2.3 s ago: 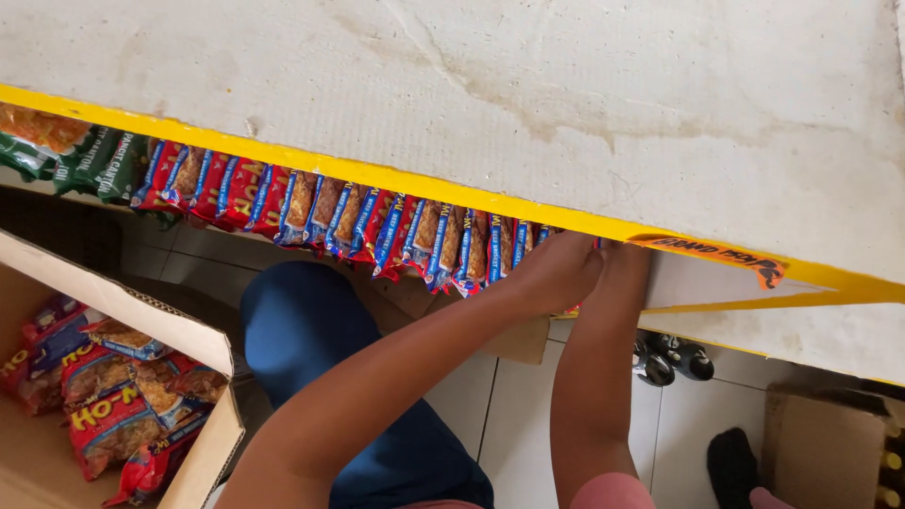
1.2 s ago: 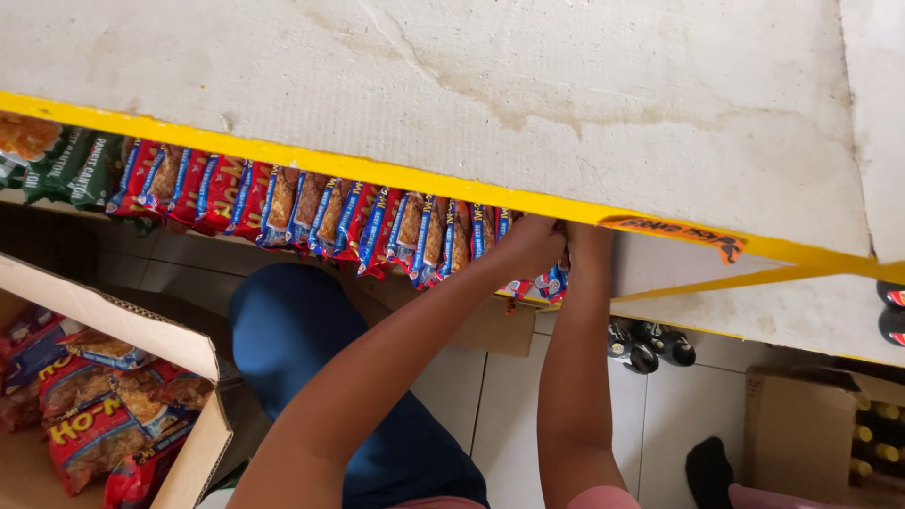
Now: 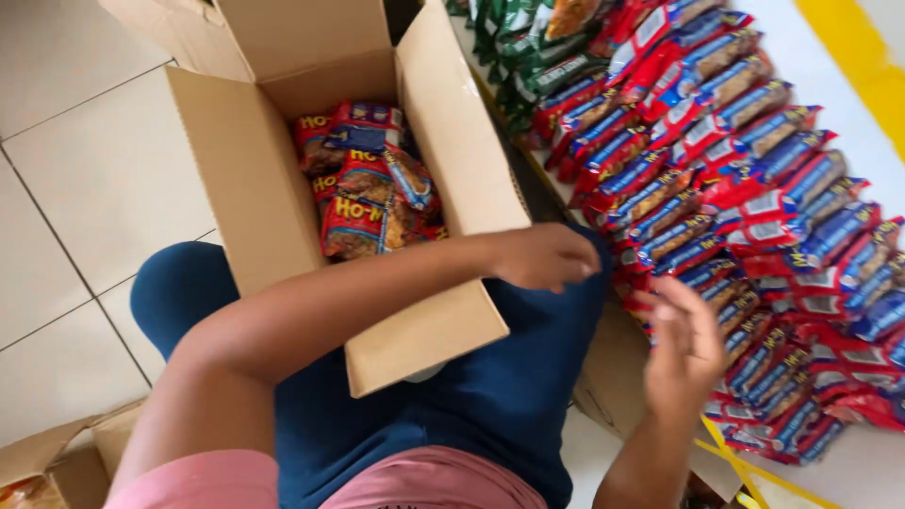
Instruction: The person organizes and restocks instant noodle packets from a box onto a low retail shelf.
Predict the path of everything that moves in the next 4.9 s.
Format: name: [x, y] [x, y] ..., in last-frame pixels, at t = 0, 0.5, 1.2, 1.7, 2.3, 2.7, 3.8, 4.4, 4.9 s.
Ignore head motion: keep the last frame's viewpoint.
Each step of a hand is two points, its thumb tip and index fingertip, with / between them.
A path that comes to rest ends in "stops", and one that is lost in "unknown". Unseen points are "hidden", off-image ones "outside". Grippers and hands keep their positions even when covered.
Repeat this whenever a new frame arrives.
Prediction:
red and blue Ho-Mi noodle packets: [409, 180] [409, 180] [421, 185] [414, 203] [404, 222] [403, 208] [808, 416] [901, 478] [875, 482]
left hand: [588, 274]/[591, 277] [393, 182]/[392, 191] [398, 160]/[399, 144] [397, 170]/[393, 180] [380, 200]/[374, 201] [370, 183]/[368, 177] [800, 402]/[851, 375] [899, 483]/outside [883, 457]/outside
right hand: [665, 306]/[669, 284] [431, 235]/[425, 209] [431, 214]/[442, 205] [428, 228]/[423, 223] [428, 242]/[429, 231] [444, 240]/[445, 208] [778, 432]/[874, 426] [842, 446]/outside [859, 449]/outside

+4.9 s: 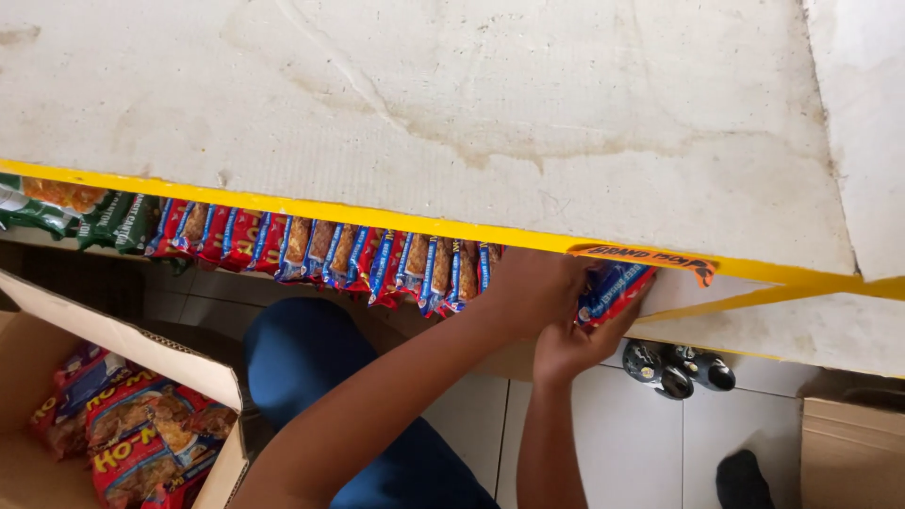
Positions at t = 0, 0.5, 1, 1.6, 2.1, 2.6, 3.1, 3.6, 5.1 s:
red and blue Ho-Mi noodle packets: [614, 290] [608, 277] hidden hidden hidden hidden [578, 228] hidden hidden
left hand: [580, 276]/[598, 260] [605, 244]/[619, 227] [515, 259]/[527, 241] [493, 297]/[507, 277] [582, 302]/[600, 278] [630, 257]/[641, 225] [438, 335]/[448, 307] [123, 450]/[132, 420] [82, 490]/[111, 478]
right hand: [567, 283]/[647, 279] [585, 271]/[639, 256] [581, 243]/[595, 228] [585, 260]/[597, 242] [563, 258]/[569, 243] [548, 243]/[576, 216] [565, 273]/[578, 243] [226, 388]/[216, 350] [142, 477]/[151, 480]

